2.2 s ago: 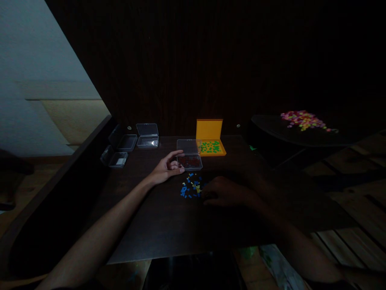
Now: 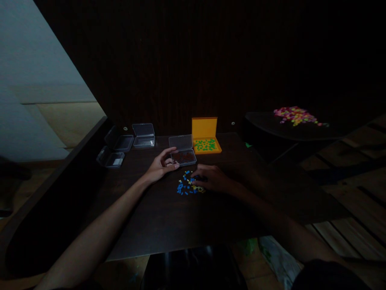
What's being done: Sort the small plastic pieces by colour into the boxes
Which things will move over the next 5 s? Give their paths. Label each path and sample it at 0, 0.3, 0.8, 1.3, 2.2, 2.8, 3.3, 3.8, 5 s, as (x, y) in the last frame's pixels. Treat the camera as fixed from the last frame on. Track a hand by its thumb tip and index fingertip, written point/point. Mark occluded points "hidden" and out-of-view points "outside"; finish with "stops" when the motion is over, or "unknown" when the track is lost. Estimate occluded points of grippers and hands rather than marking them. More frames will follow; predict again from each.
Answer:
clear plastic box with dark red pieces: (183, 155) (185, 155) (186, 156) (185, 156) (172, 145) (175, 138) stops
clear hinged plastic box: (144, 138) (144, 138) (144, 138) (144, 138) (144, 138) (144, 138) (144, 138) (144, 137) (188, 156)
left hand: (178, 167)/(177, 148) (178, 167)/(176, 149) (177, 167)/(176, 149) (178, 166)/(175, 149) (173, 155)/(163, 144) (176, 147)/(163, 141) (175, 154)/(164, 146) (149, 150)/(150, 145) (182, 177)/(196, 174)
right hand: (192, 183)/(190, 178) (195, 181)/(192, 177) (198, 176)/(195, 175) (199, 176)/(195, 174) (196, 171)/(194, 172) (196, 170)/(195, 172) (195, 170)/(195, 172) (196, 170)/(195, 172) (198, 166)/(195, 159)

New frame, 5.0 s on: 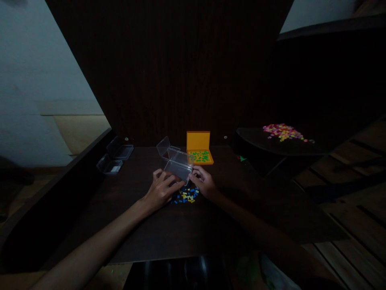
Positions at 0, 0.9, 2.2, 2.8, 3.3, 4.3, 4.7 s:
clear hinged plastic box: (179, 166) (181, 172) (169, 163) stops
left hand: (173, 186)/(186, 183) (179, 185)/(175, 159) (171, 175)/(160, 154) stops
right hand: (189, 175)/(187, 169) (195, 169)/(192, 176) (192, 191)/(192, 189) (194, 180)/(194, 182) (191, 184)/(192, 183) (191, 188)/(185, 187) (187, 193)/(185, 189)

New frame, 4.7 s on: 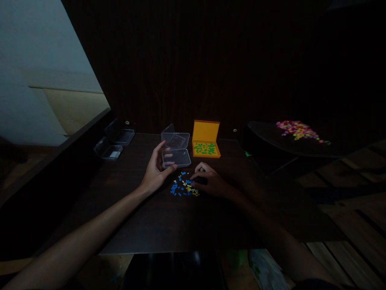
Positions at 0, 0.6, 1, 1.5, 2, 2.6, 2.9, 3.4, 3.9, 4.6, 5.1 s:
clear hinged plastic box: (176, 153) (178, 155) (191, 166) (184, 161) (181, 158) (193, 170) (192, 168) (181, 159) (182, 160) (186, 163) (196, 172)
small blue plastic piece: hidden (197, 174) (197, 173) (190, 165) (185, 161) hidden hidden hidden hidden hidden hidden
small blue plastic piece: hidden hidden hidden hidden (198, 174) (197, 172) (197, 170) (185, 160) (187, 162) (191, 166) hidden
left hand: (178, 167)/(166, 142) (181, 170)/(169, 143) (190, 182)/(183, 152) (186, 176)/(176, 148) (183, 172)/(171, 147) (194, 186)/(186, 156) (192, 184)/(184, 155) (183, 172)/(171, 148) (183, 173)/(173, 149) (188, 177)/(178, 153) (194, 190)/(189, 161)
right hand: (191, 185)/(190, 181) (197, 171)/(194, 171) (198, 169)/(193, 169) (206, 164)/(202, 165) (199, 174)/(197, 173) (199, 172)/(197, 171) (201, 169)/(198, 169) (202, 185)/(196, 179) (201, 182)/(199, 184) (203, 171)/(200, 173) (196, 182)/(192, 181)

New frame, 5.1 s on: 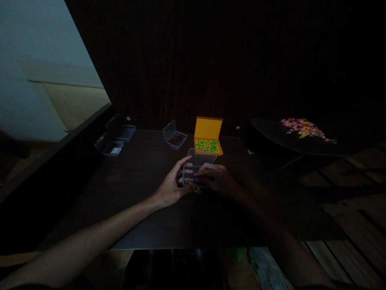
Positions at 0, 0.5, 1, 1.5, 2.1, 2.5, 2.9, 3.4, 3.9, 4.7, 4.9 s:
clear hinged plastic box: (198, 169) (183, 157) (182, 156) (188, 162) (197, 169) (193, 166) (193, 166) (192, 165) (180, 155) stops
left hand: (196, 187)/(191, 158) (185, 171)/(175, 146) (184, 170)/(173, 145) (190, 177)/(182, 150) (196, 186)/(191, 157) (193, 183)/(187, 154) (193, 183)/(187, 154) (192, 180)/(186, 152) (183, 168)/(173, 144) stops
right hand: (198, 180)/(193, 178) (200, 180)/(200, 181) (199, 179)/(199, 180) (202, 170)/(201, 169) (198, 175)/(193, 174) (201, 174)/(194, 171) (202, 175)/(193, 173) (205, 175)/(195, 173) (206, 188)/(202, 183) (207, 186)/(203, 182) (205, 183)/(202, 181)

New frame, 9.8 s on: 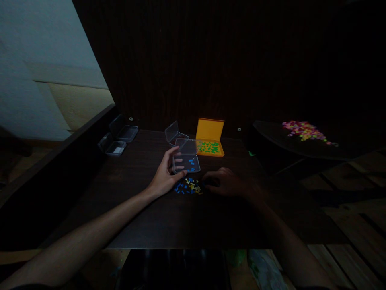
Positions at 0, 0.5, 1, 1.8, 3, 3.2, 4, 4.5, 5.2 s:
clear hinged plastic box: (186, 160) (186, 159) (186, 159) (186, 159) (187, 160) (187, 160) (191, 164) (199, 171) (197, 168)
pinch of small blue plastic pieces: hidden hidden hidden hidden (202, 183) (202, 183) (206, 170) (197, 176) (196, 176)
left hand: (187, 172)/(179, 149) (188, 172)/(179, 149) (188, 173)/(180, 149) (188, 173)/(180, 149) (189, 173)/(181, 149) (189, 173)/(181, 150) (193, 178)/(186, 154) (198, 188)/(195, 161) (196, 185)/(191, 157)
right hand: (207, 187)/(203, 182) (205, 187)/(203, 184) (206, 188)/(202, 184) (205, 186)/(200, 184) (204, 186)/(200, 188) (204, 186)/(201, 187) (206, 171)/(203, 170) (200, 179)/(194, 177) (208, 177)/(194, 169)

